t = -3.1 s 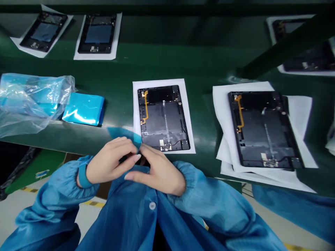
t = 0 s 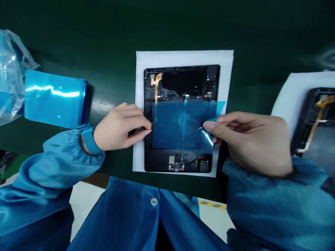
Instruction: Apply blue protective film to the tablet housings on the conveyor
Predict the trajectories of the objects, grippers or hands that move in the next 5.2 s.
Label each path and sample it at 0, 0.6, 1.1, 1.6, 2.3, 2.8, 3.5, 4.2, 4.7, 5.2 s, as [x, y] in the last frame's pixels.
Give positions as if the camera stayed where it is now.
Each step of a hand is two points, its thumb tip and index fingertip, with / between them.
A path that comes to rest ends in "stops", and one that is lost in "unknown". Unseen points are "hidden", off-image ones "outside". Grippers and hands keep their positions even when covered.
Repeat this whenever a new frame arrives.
blue protective film: [184, 126] [183, 124] [183, 125] [183, 124] [182, 125] [182, 122] [177, 124] stops
left hand: [149, 130]/[149, 131] [148, 128]/[148, 130] [148, 129]/[149, 130] [148, 129]/[148, 129] [152, 128]/[154, 113] [179, 126]/[200, 120] [152, 137]/[156, 77] unknown
right hand: [200, 124]/[209, 126] [197, 126]/[206, 126] [197, 125]/[206, 127] [195, 127]/[205, 126] [201, 119]/[205, 118] [226, 104]/[221, 106] [154, 152]/[157, 116] [180, 145]/[178, 113] [205, 182]/[194, 150] [213, 130]/[220, 115]

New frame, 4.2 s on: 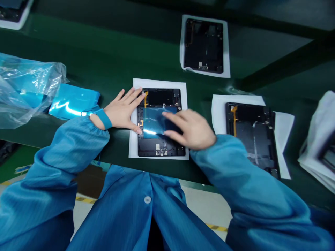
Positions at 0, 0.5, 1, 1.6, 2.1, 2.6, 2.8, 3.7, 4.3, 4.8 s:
black tablet housing on white sheet: [161, 122] [161, 122] [161, 121] [132, 26] [100, 3] stops
black tablet housing on white sheet: [204, 46] [204, 46] [204, 46] [204, 46] [175, 40] [171, 31] [171, 56] [147, 107] [161, 109] [161, 109]
blue protective film: [160, 123] [160, 123] [161, 122] [133, 26] [101, 4] stops
blue protective film: hidden hidden hidden hidden hidden hidden hidden [79, 101] [147, 126] [108, 122]
right hand: [163, 134]/[161, 116] [180, 158]/[173, 141] [183, 125]/[187, 118] [158, 48]/[156, 61] [191, 53]/[202, 49] [190, 43]/[182, 50] [185, 74]/[178, 78] [171, 113]/[166, 119] [127, 160]/[141, 138] [148, 153]/[154, 153]

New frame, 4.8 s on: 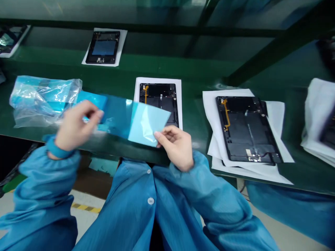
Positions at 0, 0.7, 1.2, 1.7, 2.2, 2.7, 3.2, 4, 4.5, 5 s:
blue protective film: [116, 116] [115, 134] [135, 145] [163, 110] [164, 110] [165, 111] stops
left hand: [100, 113]/[94, 118] [107, 143]/[104, 144] [134, 137]/[136, 128] [135, 115]/[138, 112] [141, 133]/[142, 127] [141, 131]/[142, 125] stops
right hand: [149, 138]/[155, 141] [114, 167]/[115, 157] [147, 145]/[139, 141] [171, 109]/[178, 111] [169, 106]/[177, 108] [171, 107]/[177, 110] stops

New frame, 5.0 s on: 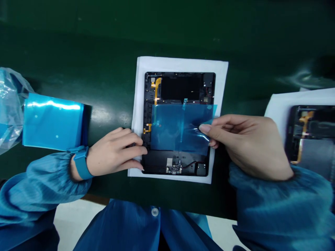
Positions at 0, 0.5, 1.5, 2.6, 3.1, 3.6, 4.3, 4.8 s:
black tablet housing on white sheet: [178, 123] [178, 123] [178, 123] [178, 123] [171, 126] [175, 132] outside outside
blue protective film: [182, 128] [178, 126] [173, 122] [173, 122] [170, 123] [173, 128] hidden hidden
left hand: [144, 167]/[145, 151] [143, 160]/[146, 145] [153, 136]/[147, 94] [148, 155]/[141, 95] [170, 68]/[164, 53] [168, 72]/[162, 60] [153, 105]/[153, 92] [154, 111]/[155, 100]
right hand: [197, 129]/[205, 129] [206, 119]/[206, 117] [166, 148]/[162, 125] [186, 136]/[187, 110] [212, 123]/[204, 112] [185, 126]/[183, 108] outside [275, 37]/[293, 21]

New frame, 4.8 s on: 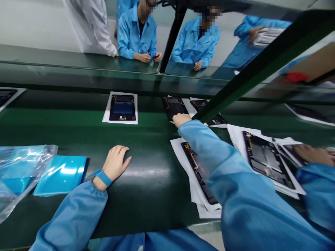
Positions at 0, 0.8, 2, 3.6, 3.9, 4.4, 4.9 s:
black tablet housing on white sheet: [175, 108] [149, 138] [135, 170] [136, 165] stops
blue protective film: hidden hidden [73, 170] [72, 175] [103, 215] [132, 200] [138, 186]
left hand: [130, 156]/[130, 150] [132, 127]/[140, 135] [84, 170]/[75, 173] [55, 186]/[51, 191] [98, 227]/[96, 235] [130, 199]/[131, 187] [124, 181]/[121, 174]
right hand: [171, 123]/[174, 119] [152, 148]/[152, 151] [154, 168]/[152, 160] outside outside/[107, 229] [137, 219]/[129, 211] [145, 185]/[151, 183]

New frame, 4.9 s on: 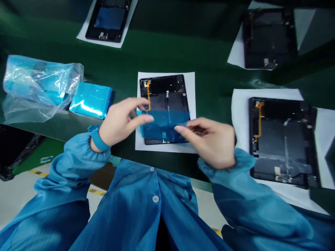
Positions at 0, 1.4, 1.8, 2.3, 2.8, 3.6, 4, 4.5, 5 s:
blue protective film: [165, 126] [169, 112] [169, 112] [169, 112] [168, 112] [166, 110] [166, 110] [162, 111] [162, 111]
left hand: [151, 114]/[146, 110] [144, 121]/[143, 123] [144, 121]/[143, 122] [144, 121]/[143, 122] [144, 121]/[144, 122] [154, 117]/[165, 113] [155, 119]/[179, 112] [147, 135]/[146, 97] [146, 139]/[145, 96]
right hand: [175, 128]/[182, 128] [180, 113]/[184, 115] [180, 112]/[184, 114] [179, 113]/[183, 115] [177, 113]/[181, 115] [178, 107]/[180, 115] [198, 107]/[196, 110] [150, 115]/[152, 96] [191, 101]/[179, 93]

